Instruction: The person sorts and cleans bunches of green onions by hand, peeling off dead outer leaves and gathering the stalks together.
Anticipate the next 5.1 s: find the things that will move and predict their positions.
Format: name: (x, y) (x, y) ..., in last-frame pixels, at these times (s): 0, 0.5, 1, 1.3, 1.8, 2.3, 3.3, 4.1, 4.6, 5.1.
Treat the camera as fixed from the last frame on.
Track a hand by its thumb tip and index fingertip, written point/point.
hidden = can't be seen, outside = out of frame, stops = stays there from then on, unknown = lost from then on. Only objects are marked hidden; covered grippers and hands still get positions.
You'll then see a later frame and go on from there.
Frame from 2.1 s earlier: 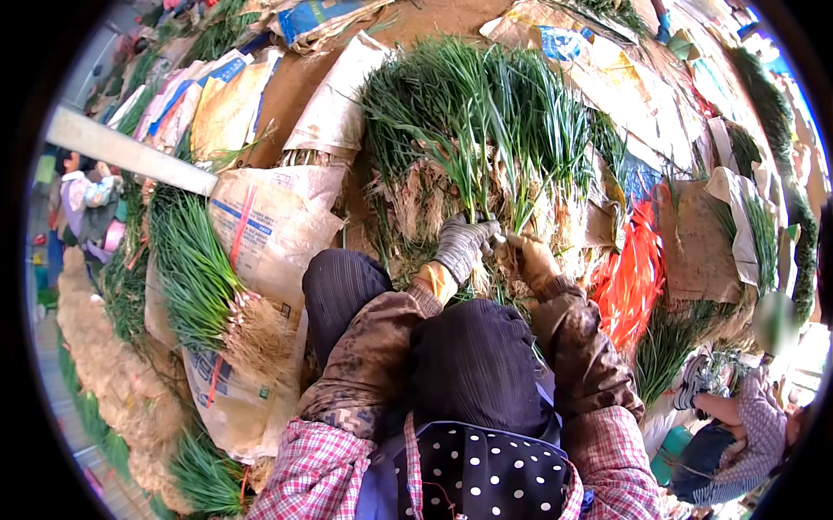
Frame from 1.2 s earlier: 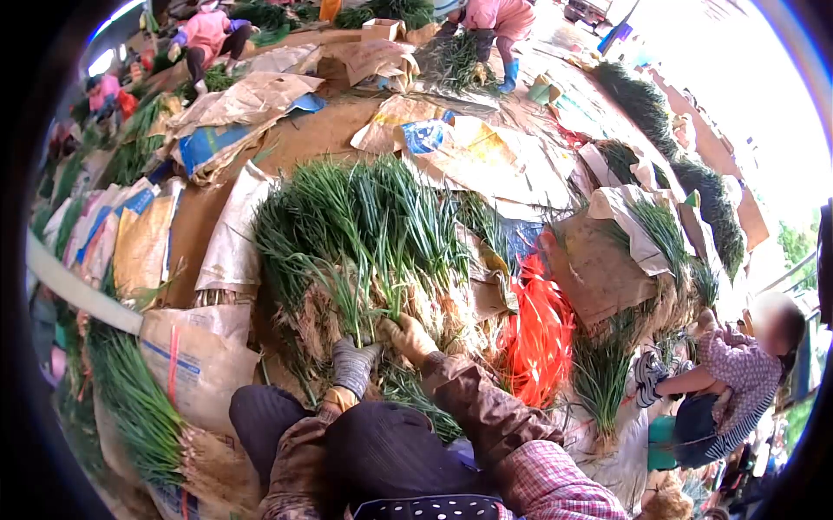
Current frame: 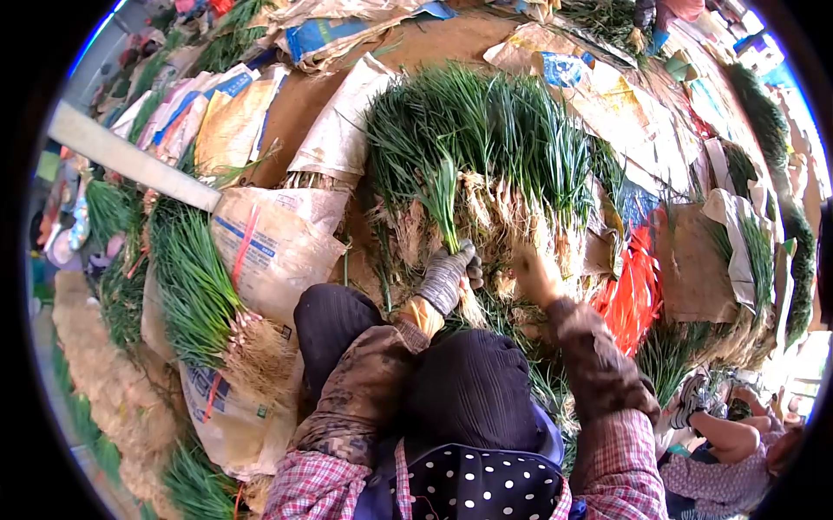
bunch of green onions: (445, 214) (438, 206) (456, 217) (459, 217) (457, 214) (461, 215) (439, 178) (455, 213) (460, 197) (451, 202)
left hand: (471, 244)/(472, 250) (464, 241)/(458, 236) (477, 252)/(467, 255) (479, 250)/(472, 259) (474, 249)/(475, 254) (480, 252)/(479, 256) (463, 225)/(476, 230) (483, 253)/(478, 247) (481, 237)/(480, 238) (480, 243)/(475, 237)
right hand: (518, 260)/(515, 254) (482, 190)/(479, 196) (481, 231)/(480, 231) (505, 237)/(500, 240) (482, 244)/(479, 245) (491, 248)/(489, 226) (487, 297)/(481, 275) (487, 221)/(481, 227) (501, 204)/(505, 204) (491, 216)/(492, 216)

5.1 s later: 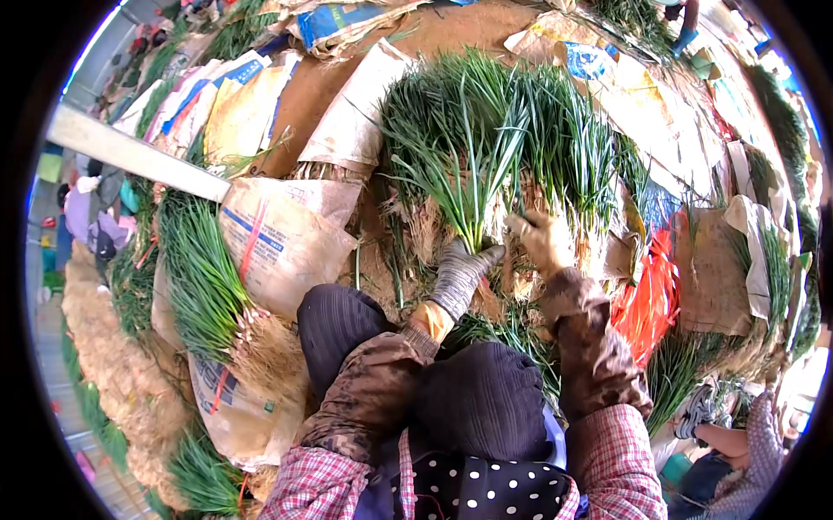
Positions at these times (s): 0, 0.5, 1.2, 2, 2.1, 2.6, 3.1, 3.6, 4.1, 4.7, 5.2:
bunch of green onions: (469, 201) (481, 205) (409, 148) (456, 195) (451, 194) (453, 194) (480, 201) (478, 194) (479, 196) (390, 162) (468, 211)
left hand: (498, 247)/(493, 240) (504, 259)/(503, 252) (463, 218)/(463, 200) (483, 247)/(479, 242) (475, 244)/(473, 242) (481, 248)/(474, 239) (492, 269)/(486, 270) (486, 271)/(473, 262) (505, 267)/(491, 261) (446, 215)/(451, 186) (506, 261)/(501, 251)
right hand: (511, 218)/(512, 216) (512, 217)/(502, 221) (500, 251)/(505, 250) (516, 255)/(515, 253) (521, 313)/(525, 312) (498, 269)/(498, 269) (502, 248)/(491, 252) (501, 245)/(504, 245) (511, 279)/(512, 271) (513, 331)/(516, 327) (538, 192)/(552, 189)

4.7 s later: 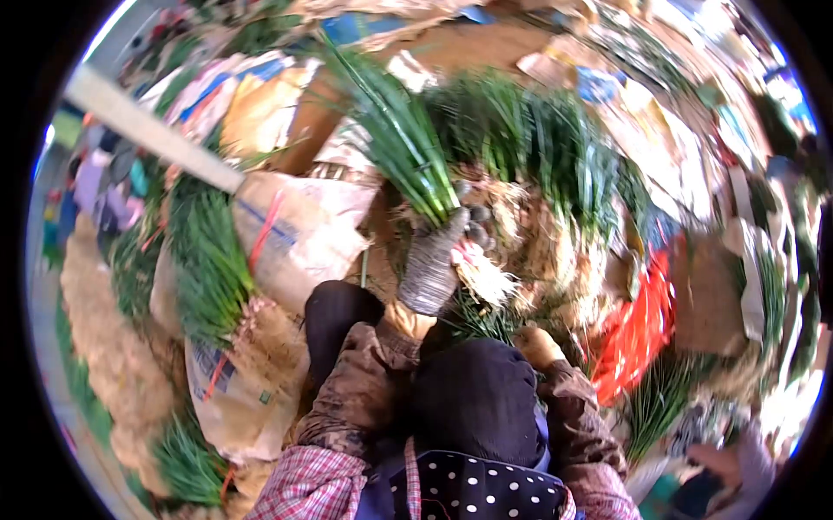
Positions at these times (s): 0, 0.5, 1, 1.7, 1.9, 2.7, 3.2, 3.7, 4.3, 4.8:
bunch of green onions: (414, 162) (478, 218) (494, 223) (467, 218) (477, 227) (497, 212) (495, 223) (492, 223) (418, 166) (486, 221)
left hand: (462, 214)/(467, 189) (510, 266)/(507, 257) (501, 285)/(495, 282) (500, 260)/(495, 253) (511, 275)/(504, 272) (520, 264)/(519, 261) (514, 274)/(510, 267) (515, 279)/(510, 273) (482, 225)/(491, 202) (509, 273)/(502, 274)
right hand: (512, 338)/(515, 334) (543, 206)/(557, 204) (519, 265)/(522, 263) (512, 338)/(521, 336) (550, 252)/(559, 254) (549, 228)/(559, 225) (519, 262)/(517, 261) (557, 222)/(564, 222) (536, 208)/(552, 204) (502, 301)/(512, 290)

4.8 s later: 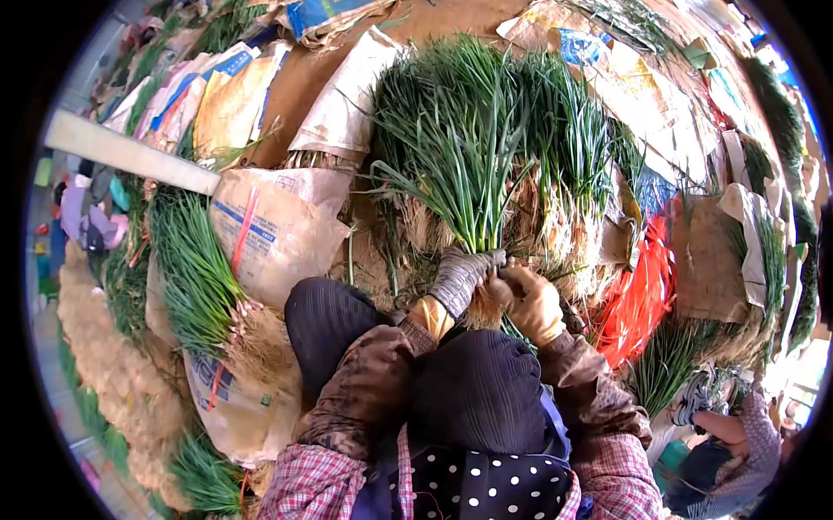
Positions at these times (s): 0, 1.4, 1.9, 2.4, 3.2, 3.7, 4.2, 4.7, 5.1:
bunch of green onions: (471, 198) (459, 191) (459, 199) (455, 183) (469, 195) (463, 191) (467, 197) (485, 208) (459, 192)
single green onion: hidden hidden hidden hidden hidden hidden (558, 185) (524, 217) (532, 224)
left hand: (500, 253)/(493, 254) (474, 252)/(468, 250) (497, 250)/(479, 254) (495, 237)/(485, 237) (496, 248)/(491, 245) (493, 246)/(489, 245) (500, 249)/(496, 242) (517, 268)/(513, 263) (494, 249)/(491, 238)
right hand: (495, 285)/(505, 272) (507, 252)/(505, 256) (530, 201)/(552, 179) (525, 177)/(517, 181) (497, 218)/(491, 216) (498, 290)/(505, 273) (561, 224)/(564, 226) (531, 281)/(517, 272) (533, 296)/(535, 286)

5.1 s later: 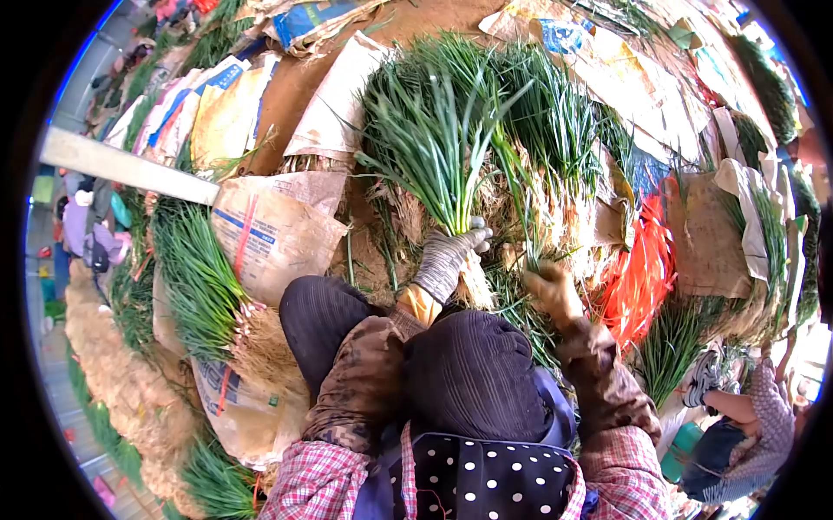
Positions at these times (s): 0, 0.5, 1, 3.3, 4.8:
bunch of green onions: (445, 179) (449, 176) (409, 164) (496, 188) (479, 189)
left hand: (482, 232)/(479, 223) (488, 227)/(483, 216) (465, 213)/(461, 201) (517, 267)/(516, 241) (508, 248)/(501, 240)
right hand: (527, 278)/(529, 269) (513, 185)/(519, 176) (554, 177)/(550, 170) (489, 103)/(488, 85) (513, 213)/(500, 215)

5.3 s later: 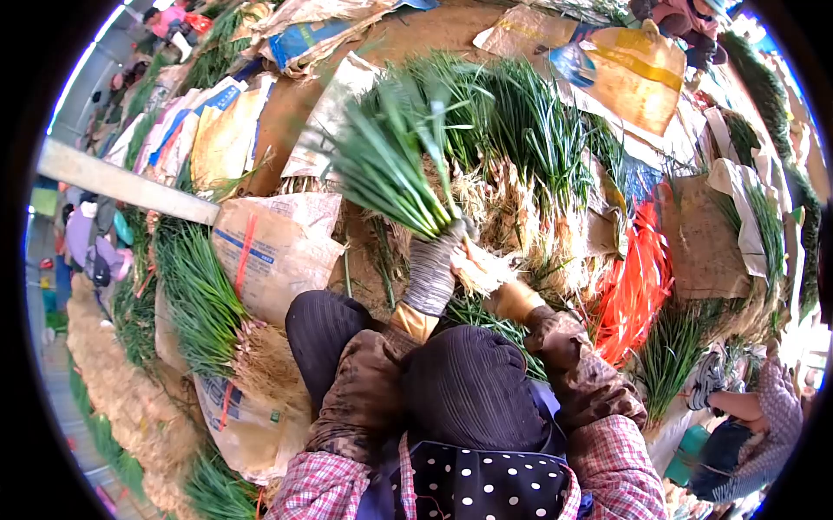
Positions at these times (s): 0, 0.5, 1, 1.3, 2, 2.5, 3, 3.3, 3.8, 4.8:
bunch of green onions: (406, 182) (416, 203) (440, 204) (455, 203) (443, 200) (457, 205) (459, 205) (449, 204) (448, 198) (450, 204)
left hand: (463, 224)/(463, 217) (462, 239)/(461, 238) (481, 249)/(474, 237) (494, 255)/(487, 248) (485, 248)/(480, 242) (490, 256)/(487, 255) (488, 268)/(477, 262) (486, 265)/(470, 263) (487, 255)/(474, 260) (479, 268)/(462, 272)
right hand: (490, 288)/(492, 279) (514, 242)/(520, 245) (522, 227)/(532, 229) (504, 276)/(511, 274) (513, 205)/(521, 212) (507, 245)/(493, 247) (488, 269)/(486, 268) (514, 190)/(522, 196) (500, 211)/(505, 214) (481, 239)/(488, 245)

